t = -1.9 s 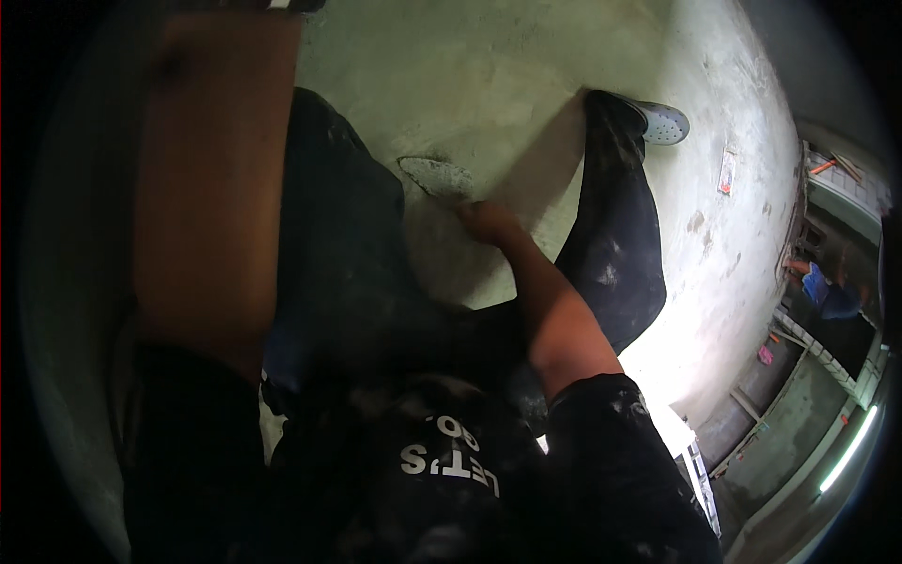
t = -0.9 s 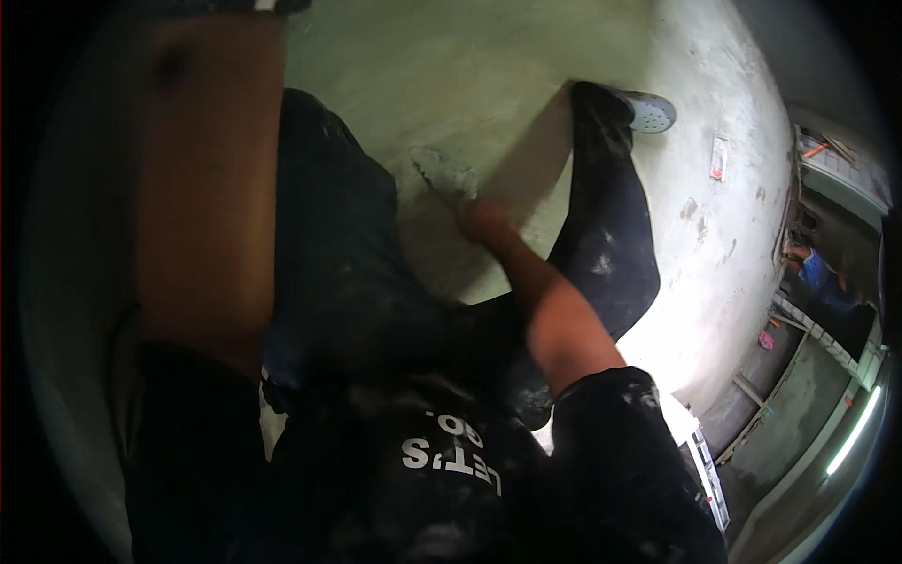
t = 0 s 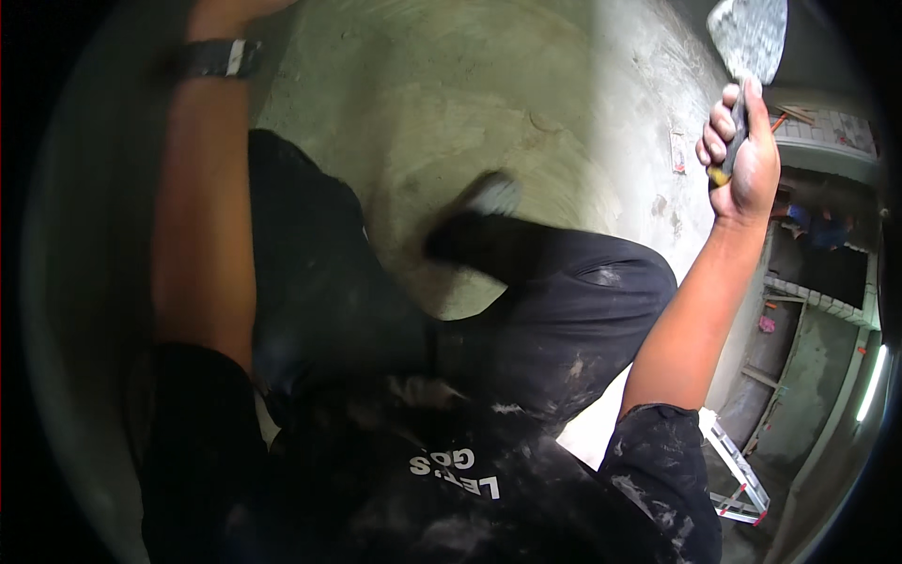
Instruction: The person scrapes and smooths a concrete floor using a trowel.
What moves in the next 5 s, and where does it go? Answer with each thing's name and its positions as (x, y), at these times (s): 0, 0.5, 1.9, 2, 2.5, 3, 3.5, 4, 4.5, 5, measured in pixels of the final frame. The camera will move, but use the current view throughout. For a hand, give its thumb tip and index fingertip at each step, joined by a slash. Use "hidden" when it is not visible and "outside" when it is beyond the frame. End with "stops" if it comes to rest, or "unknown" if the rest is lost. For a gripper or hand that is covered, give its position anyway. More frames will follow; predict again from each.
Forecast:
pointed metal masonry trowel: (748, 59) (675, 67) (665, 56) (670, 62) (672, 62) (663, 56) (667, 63) (658, 57) (663, 64) (662, 66)
right hand: (747, 85)/(721, 96) (649, 77)/(644, 101) (629, 78)/(628, 99) (636, 83)/(634, 104) (644, 82)/(639, 105) (636, 79)/(634, 100) (636, 80)/(634, 104) (626, 75)/(627, 99) (631, 82)/(633, 108) (630, 85)/(631, 108)

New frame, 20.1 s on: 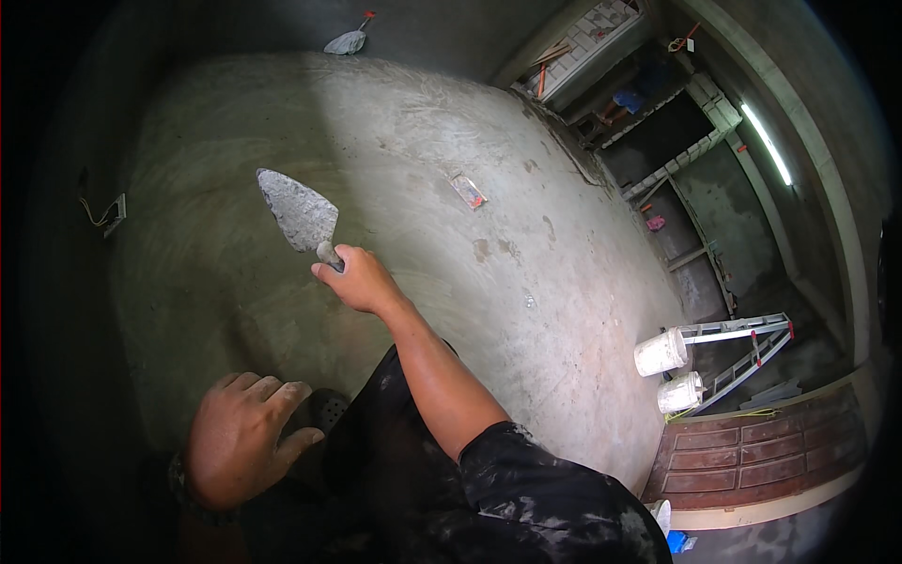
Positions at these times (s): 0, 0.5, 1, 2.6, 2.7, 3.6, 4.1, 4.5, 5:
left hand: (315, 439)/(301, 394) (316, 434)/(302, 389) (315, 432)/(304, 388) (327, 421)/(315, 381) (327, 421)/(316, 381) (340, 414)/(330, 371) (342, 409)/(331, 366) (346, 403)/(333, 362) (346, 397)/(335, 358)

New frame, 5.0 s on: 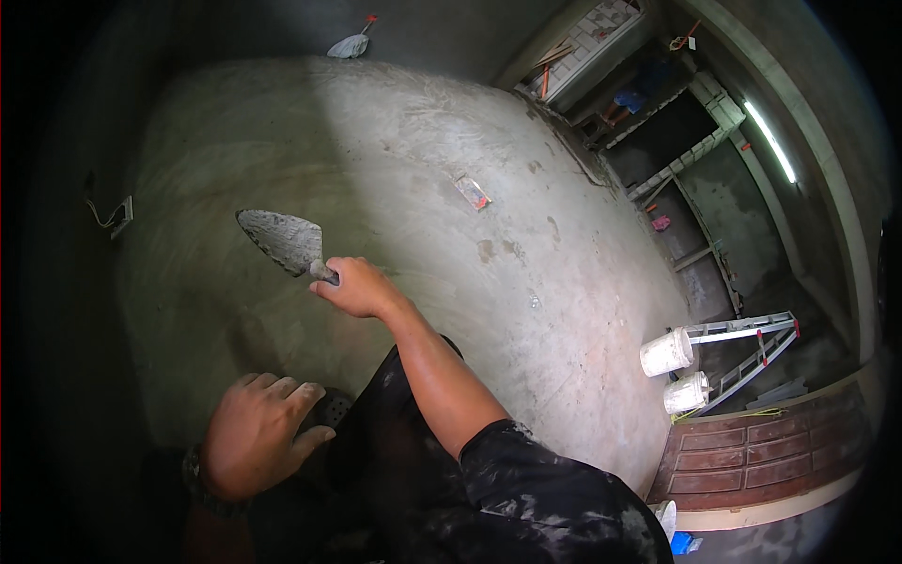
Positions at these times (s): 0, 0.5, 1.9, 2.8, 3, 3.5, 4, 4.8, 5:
left hand: (328, 436)/(314, 397) (328, 431)/(315, 393) (329, 427)/(316, 388) (330, 424)/(317, 385) (329, 423)/(316, 384) (331, 422)/(318, 382) (332, 421)/(319, 381) (327, 419)/(315, 378) (326, 417)/(313, 377)

